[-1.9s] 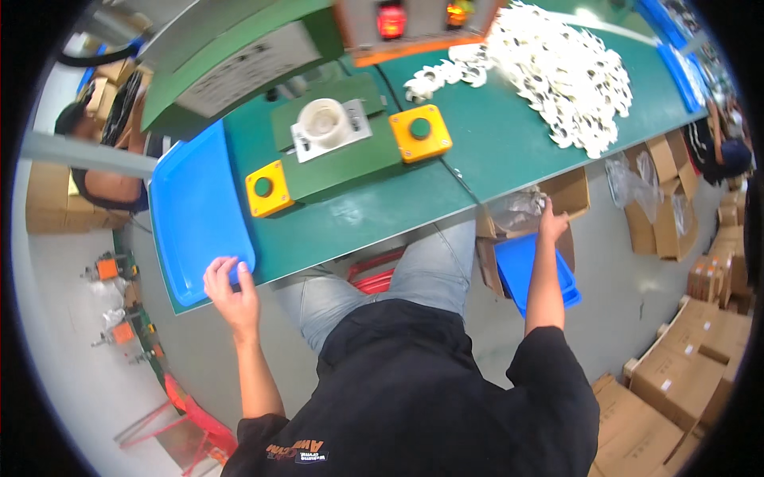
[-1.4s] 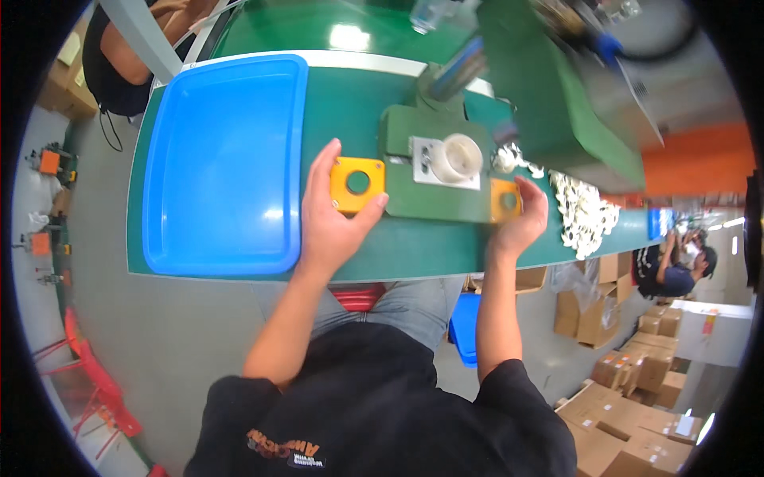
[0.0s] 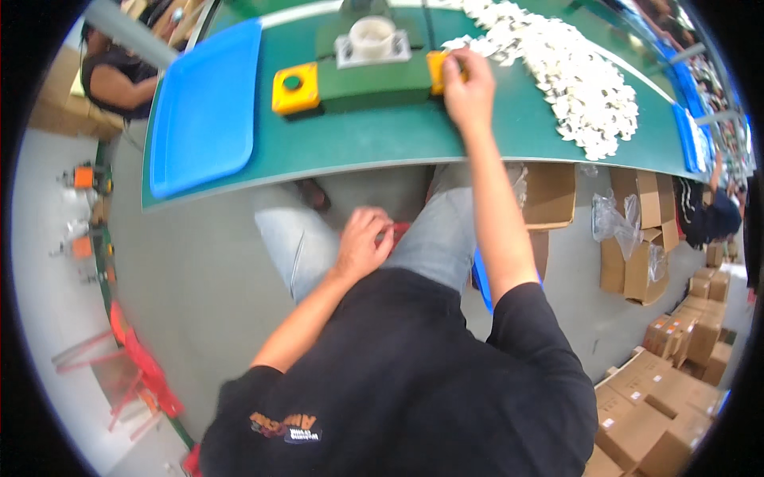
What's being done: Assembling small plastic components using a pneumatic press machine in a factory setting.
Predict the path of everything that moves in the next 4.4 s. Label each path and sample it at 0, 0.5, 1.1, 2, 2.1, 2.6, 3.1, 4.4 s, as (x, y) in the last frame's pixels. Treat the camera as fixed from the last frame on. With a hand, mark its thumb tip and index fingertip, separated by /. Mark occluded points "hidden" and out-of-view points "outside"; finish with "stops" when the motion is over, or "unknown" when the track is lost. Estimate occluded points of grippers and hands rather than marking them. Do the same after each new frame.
red stool: (396, 234) (397, 238) (371, 233) (375, 235) stops
heap of white plastic impellers: (567, 74) (567, 74) (567, 74) (555, 69) (561, 65) (576, 50) (552, 69) (548, 67)
left hand: (387, 237)/(384, 224) (395, 259)/(400, 239) (366, 215)/(363, 212) (362, 233)/(362, 227) (363, 234)/(363, 228) (368, 231)/(369, 225) stops
right hand: (445, 61)/(449, 55) (458, 73)/(466, 61) (439, 29)/(443, 30) (529, 17)/(532, 17) (519, 16)/(520, 16) (452, 35)/(448, 33) (421, 6)/(433, 3) (495, 34)/(498, 32)

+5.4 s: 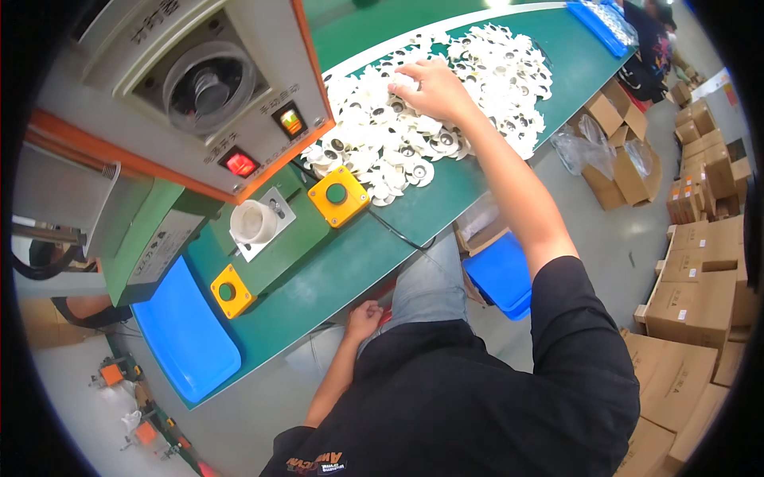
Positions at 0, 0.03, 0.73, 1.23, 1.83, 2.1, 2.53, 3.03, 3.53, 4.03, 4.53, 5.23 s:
blue plastic tray: (186, 332) (186, 332) (186, 332) (186, 332) (186, 332) (176, 361) (182, 356) (185, 344) (191, 343) (197, 340) stops
heap of white plastic impellers: (430, 110) (428, 109) (430, 120) (397, 143) stops
white plastic impeller: hidden hidden hidden (336, 135) (227, 208) stops
left hand: (380, 310)/(377, 304) (380, 309)/(376, 303) (387, 319)/(382, 312) (384, 309)/(380, 304) (242, 347)/(223, 343) (264, 335)/(245, 330) (273, 338)/(254, 334) (270, 340)/(249, 329) (273, 350)/(253, 337) (277, 349)/(257, 338) (267, 316)/(234, 293) (245, 301)/(230, 288)
right hand: (393, 88)/(400, 72) (390, 90)/(396, 73) (353, 139)/(358, 127) (357, 123)/(357, 117) (248, 171)/(245, 170) (287, 178)/(284, 162) (353, 190)/(345, 168) (353, 188)/(342, 172) (355, 190)/(343, 174) (356, 190)/(345, 174) (348, 209)/(343, 188) (371, 133)/(374, 131)

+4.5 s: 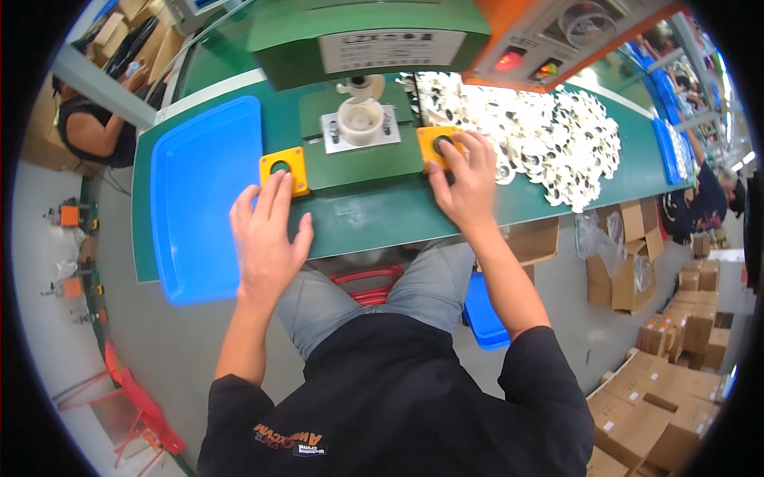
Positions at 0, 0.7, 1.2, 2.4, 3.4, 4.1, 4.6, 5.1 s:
white plastic impeller: (362, 87) (362, 87) (361, 88) (176, 154) (170, 155) stops
white plastic impeller: hidden (472, 114) (393, 124) (350, 100) (350, 100) (350, 100) (356, 93) (233, 133)
white plastic impeller: hidden hidden hidden hidden hidden (453, 111) (444, 99) (369, 98)
left hand: (300, 218)/(286, 176) (292, 190)/(285, 169) (378, 95)/(356, 71) (180, 161)/(165, 155) (289, 198)/(285, 170) (308, 185)/(300, 164) (383, 98)/(354, 66) (245, 139)/(223, 116)
right hand: (434, 164)/(444, 145) (480, 118)/(483, 118) (431, 132)/(426, 122) (437, 140)/(439, 135) (453, 148)/(451, 135) (465, 118)/(464, 108) (462, 95)/(461, 96) (382, 81)/(381, 80)

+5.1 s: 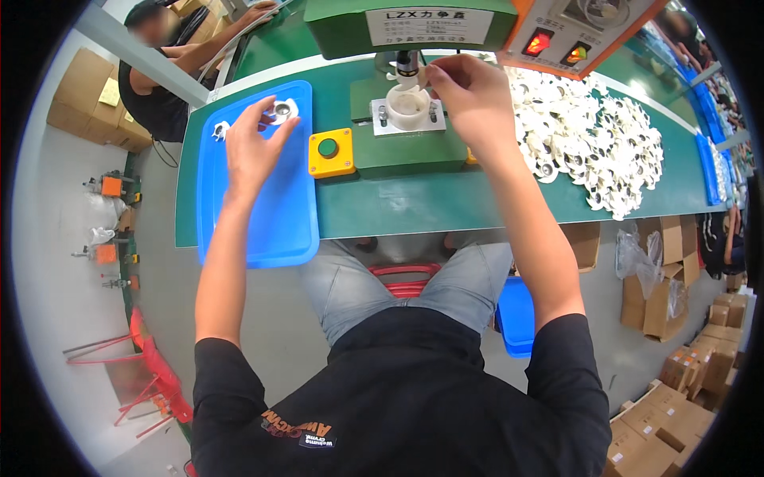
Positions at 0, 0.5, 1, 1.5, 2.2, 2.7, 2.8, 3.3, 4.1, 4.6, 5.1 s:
white plastic impeller: (283, 112) (248, 126) (236, 124) stops
white plastic impeller: (412, 79) (399, 76) (399, 76) (399, 76) (399, 76) (394, 83) (363, 83) (267, 126) (252, 118) stops
white plastic impeller: hidden hidden hidden hidden (526, 108) (447, 79) (427, 74) (413, 71) (406, 103) stops
left hand: (294, 121)/(274, 98) (255, 132)/(245, 122) (294, 146)/(285, 129) (334, 176)/(335, 148) (368, 132)/(360, 108) (414, 97)/(388, 72) (384, 93)/(363, 66) (280, 131)/(264, 119) (328, 177)/(329, 152) (328, 176)/(335, 144) (335, 176)/(337, 151)
right hand: (428, 71)/(427, 71) (444, 84)/(447, 75) (463, 155)/(473, 133) (485, 156)/(493, 141) (539, 110)/(541, 108) (463, 80)/(463, 82) (443, 72)/(442, 76) (442, 75)/(432, 77) (472, 158)/(480, 139) (479, 157)/(485, 143) (487, 109)/(486, 108)

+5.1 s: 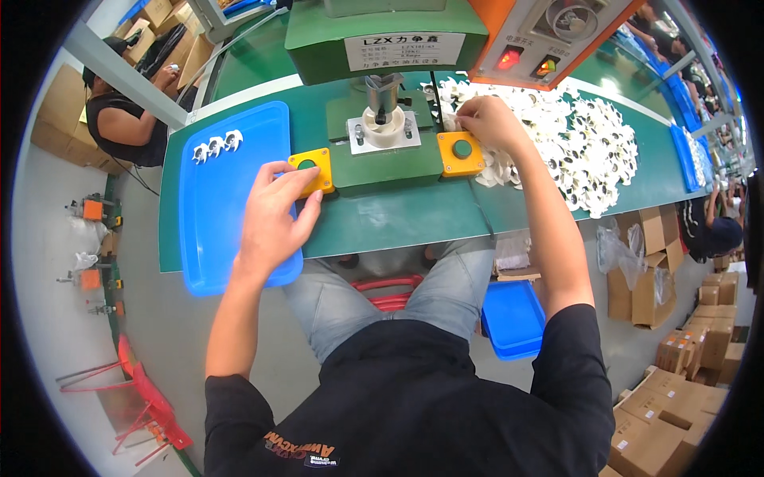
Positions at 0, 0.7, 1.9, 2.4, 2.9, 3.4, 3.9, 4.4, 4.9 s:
white plastic impeller: (383, 119) (382, 95) (250, 133) stops
white plastic impeller: (454, 120) (406, 119) (377, 99) (377, 99) (377, 99) (377, 99) (353, 99) (253, 131) (265, 132)
white plastic impeller: hidden hidden hidden hidden (472, 110) (473, 101) (400, 115) (371, 91) (378, 110)
left hand: (315, 195)/(316, 171) (395, 111)/(374, 88) (259, 143)/(244, 127) (314, 191)/(306, 168) (311, 175)/(304, 165) (350, 144)/(338, 123) (373, 111)/(349, 89) (266, 136)/(250, 126) (275, 141)/(257, 122)
right hand: (461, 121)/(460, 120) (453, 135)/(440, 120) (459, 164)/(461, 148) (456, 172)/(464, 149) (474, 113)/(476, 108) (490, 110)/(490, 109) (436, 131)/(429, 116) (410, 114)/(403, 103) (445, 147)/(449, 143)

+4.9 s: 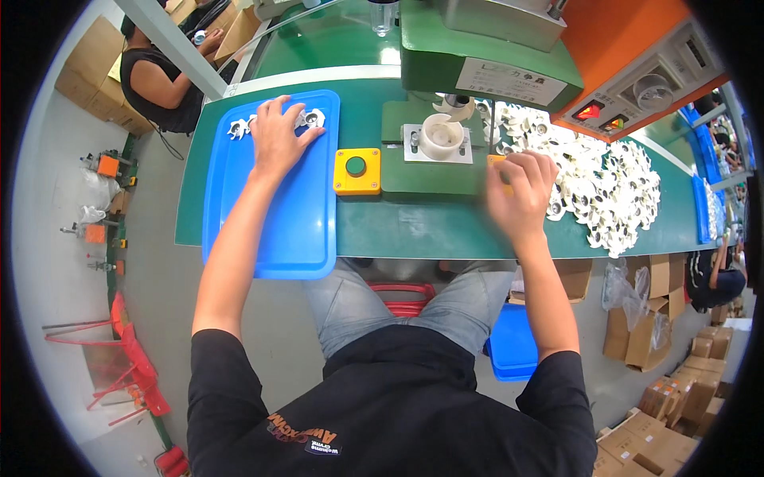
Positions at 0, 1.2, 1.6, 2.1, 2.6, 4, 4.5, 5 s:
white plastic impeller: (455, 107) (455, 107) (455, 107) (459, 108) (283, 152) (240, 147) stops
white plastic impeller: hidden hidden (540, 196) (509, 168) (443, 101) (437, 130) stops
left hand: (318, 130)/(302, 107) (357, 189)/(358, 166) (362, 172)/(362, 156) (466, 122)/(441, 88) (287, 160)/(272, 144) (349, 195)/(361, 170) (357, 192)/(361, 174) (445, 126)/(423, 87)
right hand: (494, 169)/(501, 166) (547, 187)/(557, 174) (553, 198)/(553, 193) (530, 193)/(524, 182) (472, 135)/(465, 120) (500, 195)/(510, 181) (560, 150)/(563, 153) (566, 136)/(566, 141)

